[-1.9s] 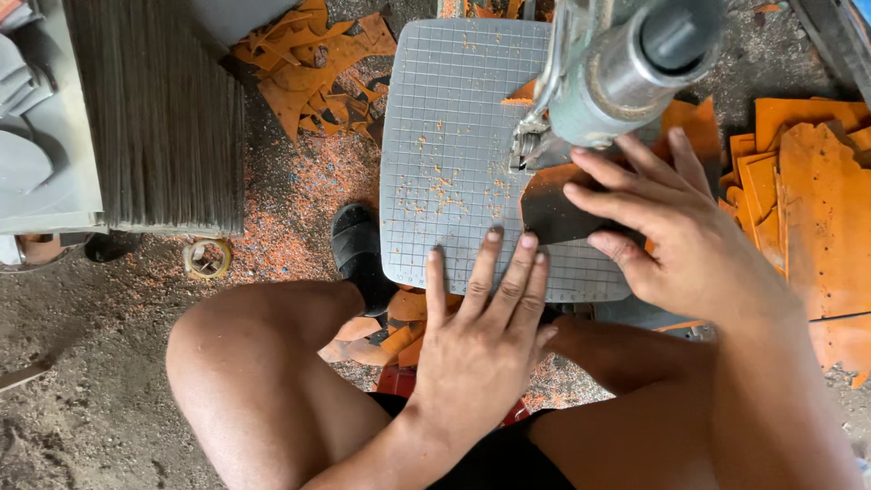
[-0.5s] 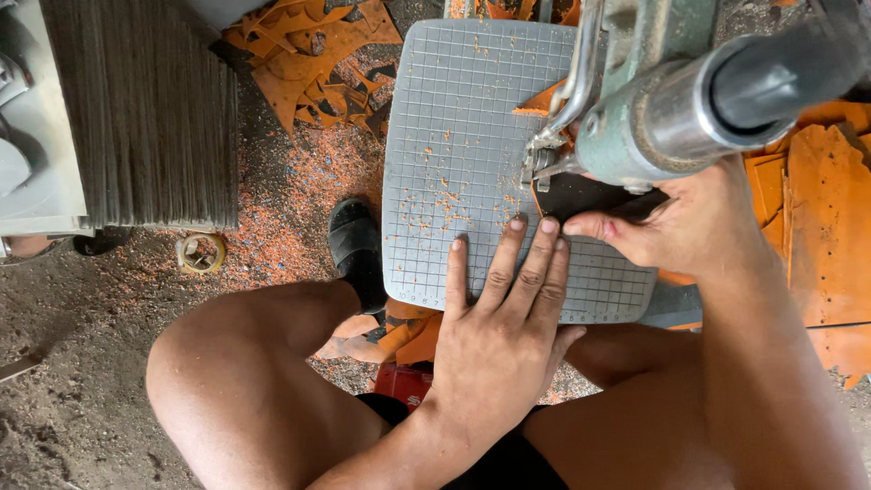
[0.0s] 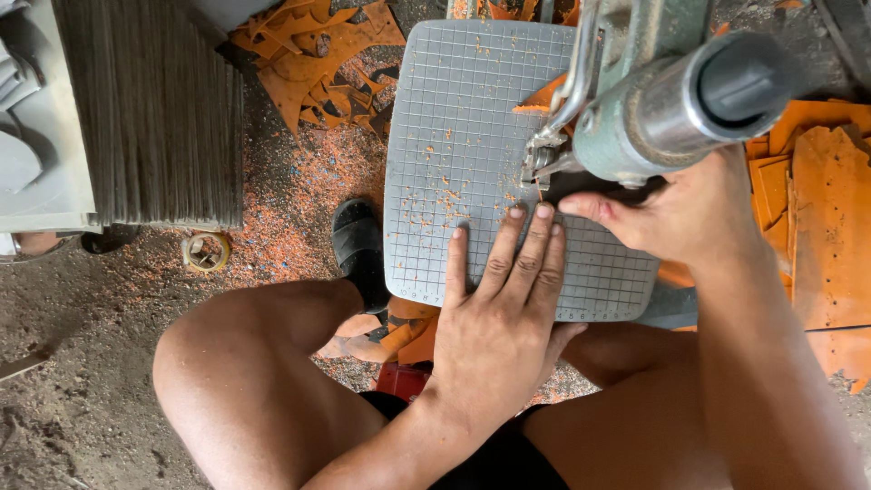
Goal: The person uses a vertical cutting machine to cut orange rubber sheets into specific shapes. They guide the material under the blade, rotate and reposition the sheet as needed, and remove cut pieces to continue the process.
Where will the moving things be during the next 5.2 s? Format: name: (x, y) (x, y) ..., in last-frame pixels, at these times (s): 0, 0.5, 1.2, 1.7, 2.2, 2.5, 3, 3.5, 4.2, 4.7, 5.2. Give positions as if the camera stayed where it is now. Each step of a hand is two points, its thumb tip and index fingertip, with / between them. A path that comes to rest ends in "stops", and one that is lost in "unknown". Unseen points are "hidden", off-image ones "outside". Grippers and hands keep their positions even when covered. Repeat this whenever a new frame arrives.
small black-and-orange rubber piece: (612, 177) (574, 272) (571, 282) (566, 280) (567, 273) (568, 266) (572, 257) (577, 241) (579, 223) (578, 210) (577, 204)
pointed orange rubber scrap: (542, 98) (542, 98) (542, 98) (542, 98) (542, 98) (542, 98) (542, 98) (542, 98) (539, 85) (537, 76) (542, 65)
left hand: (576, 330)/(555, 229) (557, 336)/(498, 232) (551, 313)/(490, 216) (550, 310)/(491, 214) (540, 284)/(488, 200) (535, 266)/(486, 186) (533, 248)/(488, 171) (535, 228)/(492, 146) (578, 257)/(496, 126) (580, 245)/(497, 109) (557, 231)/(509, 99)
right hand: (567, 206)/(603, 142) (569, 350)/(583, 254) (588, 397)/(581, 266) (584, 382)/(585, 258) (580, 379)/(585, 254) (575, 373)/(580, 249) (574, 360)/(579, 244) (575, 345)/(579, 226) (577, 333)/(579, 210) (576, 320)/(584, 195) (549, 302)/(595, 188)

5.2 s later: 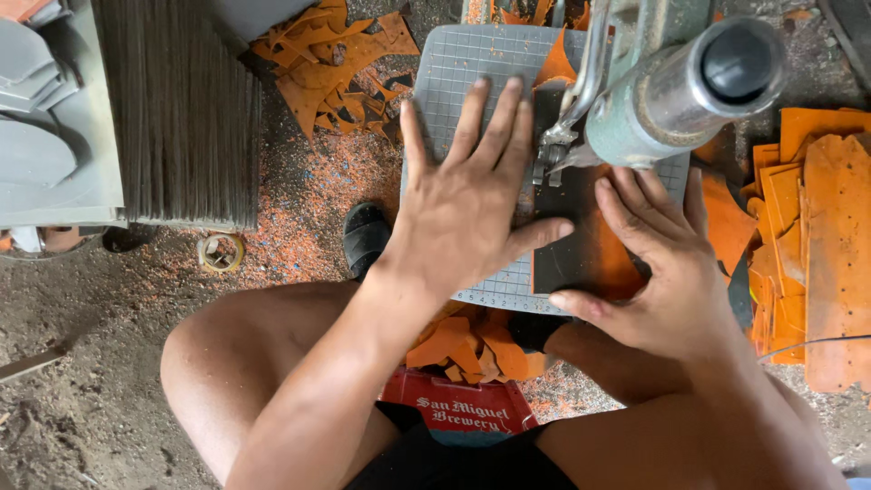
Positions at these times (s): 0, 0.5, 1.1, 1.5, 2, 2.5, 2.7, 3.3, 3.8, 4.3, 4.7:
small black-and-orange rubber piece: (588, 201) (581, 197) (580, 191) (579, 182) (580, 175) (583, 175) (584, 174) (585, 182) (586, 184) stops
pointed orange rubber scrap: (555, 65) (555, 67) (551, 54) (548, 44) (538, 39) (530, 38) (528, 37) (520, 39) (520, 39) (520, 39) (519, 22)
left hand: (568, 228)/(523, 99) (507, 288)/(516, 257) (489, 263)/(517, 240) (496, 252)/(521, 223) (511, 235)/(524, 207) (505, 206)/(504, 198) (505, 196)/(501, 189) (513, 178)/(505, 171) (512, 156)/(506, 150) (526, 137)/(509, 117) (537, 127)/(514, 95)
right hand: (560, 298)/(606, 186) (536, 292)/(597, 187) (531, 270)/(596, 171) (533, 254)/(591, 155) (536, 237)/(599, 163) (532, 214)/(583, 155) (529, 205)/(584, 150) (621, 239)/(603, 171) (593, 245)/(616, 167) (585, 241)/(623, 170) (570, 245)/(621, 177)

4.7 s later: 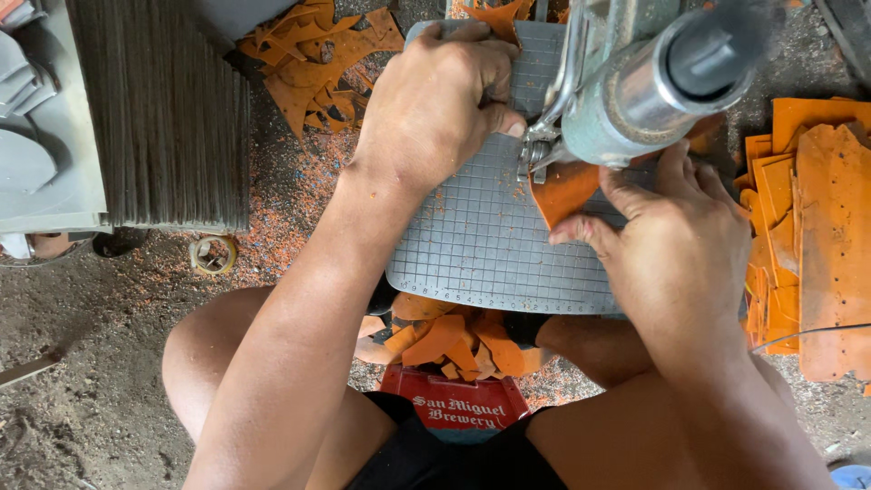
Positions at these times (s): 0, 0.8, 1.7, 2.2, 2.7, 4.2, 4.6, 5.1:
small black-and-orange rubber piece: (578, 181) (587, 176) (584, 188) (586, 181) (581, 183) (591, 198) (587, 213) (582, 204)
left hand: (522, 124)/(497, 91) (517, 189)/(494, 163) (553, 234)/(539, 235) (549, 225)/(535, 226) (550, 229)/(536, 233) (511, 213)/(512, 200) (494, 229)/(495, 215) (494, 217)/(494, 206)
right hand: (557, 242)/(606, 173) (581, 205)/(606, 133) (591, 210)/(588, 155) (584, 212)/(587, 163) (582, 207)/(589, 161) (568, 239)/(575, 192) (554, 247)/(572, 211) (552, 239)/(561, 208)

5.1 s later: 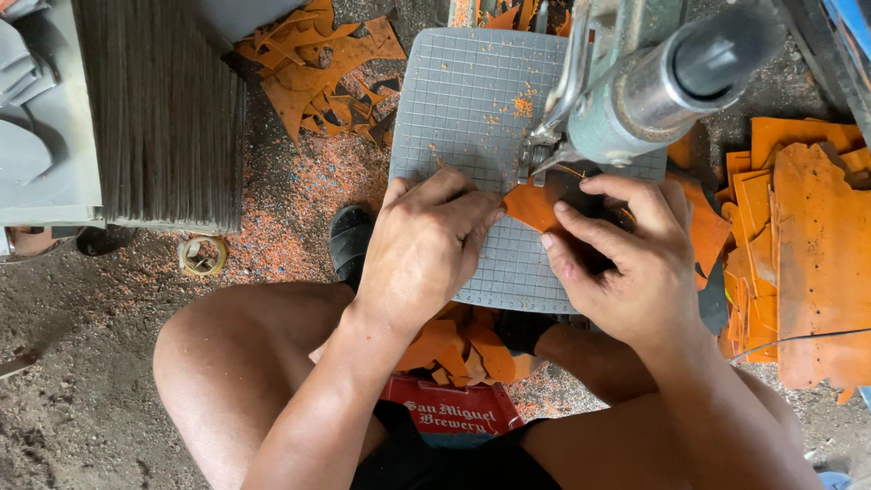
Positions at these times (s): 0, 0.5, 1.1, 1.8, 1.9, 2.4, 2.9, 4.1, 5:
small black-and-orange rubber piece: (578, 207) (579, 207) (581, 197) (587, 196) (586, 196) (622, 178) (633, 200) hidden hidden
large orange rubber sheet with black edges: (702, 225) (702, 225) (702, 225) (702, 225) (702, 225) hidden hidden (695, 226) (804, 308)
thin black-and-orange rubber offcut strip: hidden hidden hidden hidden hidden (510, 86) (368, 47) hidden hidden
left hand: (494, 217)/(494, 207) (499, 211)/(496, 201) (490, 184)/(494, 180) (498, 154)/(494, 147) (494, 150)/(493, 143) (474, 69)/(494, 26) (309, 23)/outside (655, 252)/(592, 222) (647, 374)/(653, 362)
right hand: (549, 241)/(559, 210) (546, 235)/(558, 206) (545, 219)/(556, 190) (549, 199)/(564, 176) (549, 196)/(564, 172) (566, 175)/(574, 149) (606, 222)/(626, 174) (635, 277)/(642, 264) outside

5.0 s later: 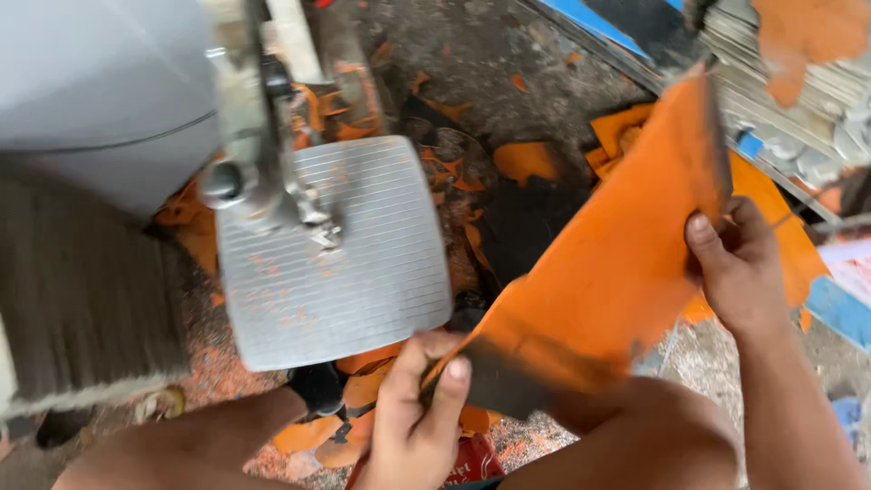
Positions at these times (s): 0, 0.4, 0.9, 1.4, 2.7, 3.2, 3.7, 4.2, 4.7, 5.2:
large orange rubber sheet with black edges: (599, 265) (473, 323) (474, 281) (471, 274) (471, 255) (461, 271) (443, 295) (432, 301) (426, 299) (423, 293)
left hand: (462, 366)/(470, 354) (357, 459)/(353, 443) (435, 403)/(402, 347) (379, 343)/(372, 319) (375, 327)/(369, 305) (329, 325)/(327, 292) (279, 278)/(255, 231) (267, 258)/(250, 211) (255, 243)/(244, 197) (250, 231)/(239, 187)
right hand: (685, 215)/(693, 218) (489, 257)/(503, 207) (478, 195)/(493, 151) (486, 177)/(499, 145) (494, 162)/(506, 135) (503, 198)/(524, 157) (508, 243)/(535, 220) (514, 248)/(546, 236) (512, 246)/(543, 238) (519, 247)/(552, 240)

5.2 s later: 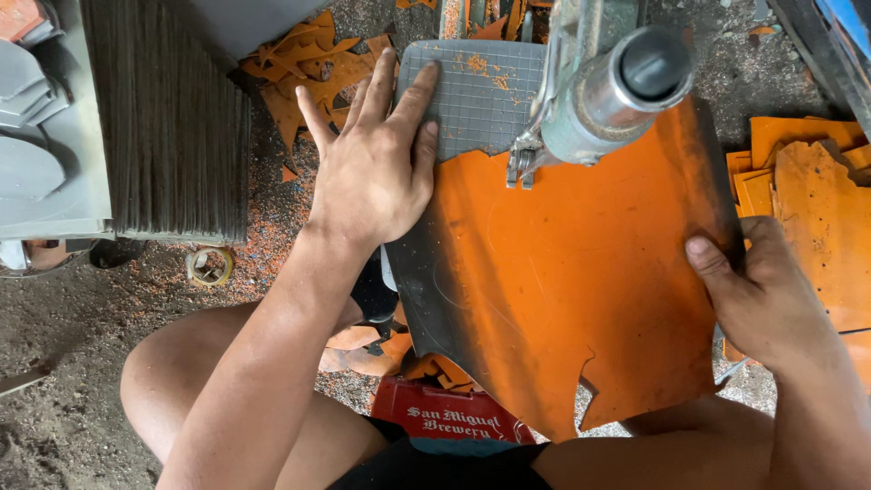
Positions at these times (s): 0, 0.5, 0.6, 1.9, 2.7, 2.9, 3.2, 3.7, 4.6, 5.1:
large orange rubber sheet with black edges: (561, 259) (554, 277) (554, 277) (429, 221) (428, 206) (431, 202) (429, 192) (432, 179) (435, 151) (441, 136)
left hand: (422, 126)/(427, 65) (576, 350)/(531, 256) (586, 363)/(529, 265) (543, 399)/(469, 271) (559, 372)/(484, 253) (564, 365)/(486, 250) (561, 357)/(488, 239) (559, 345)/(484, 225) (551, 318)/(472, 194) (522, 314)/(471, 164)
right hand: (699, 247)/(729, 250) (635, 212)/(677, 118) (619, 211)/(651, 128) (539, 386)/(554, 295) (577, 365)/(573, 303) (585, 357)/(577, 295) (581, 348)/(576, 286) (581, 335)/(577, 272) (570, 310)/(573, 249) (538, 306)/(560, 248)

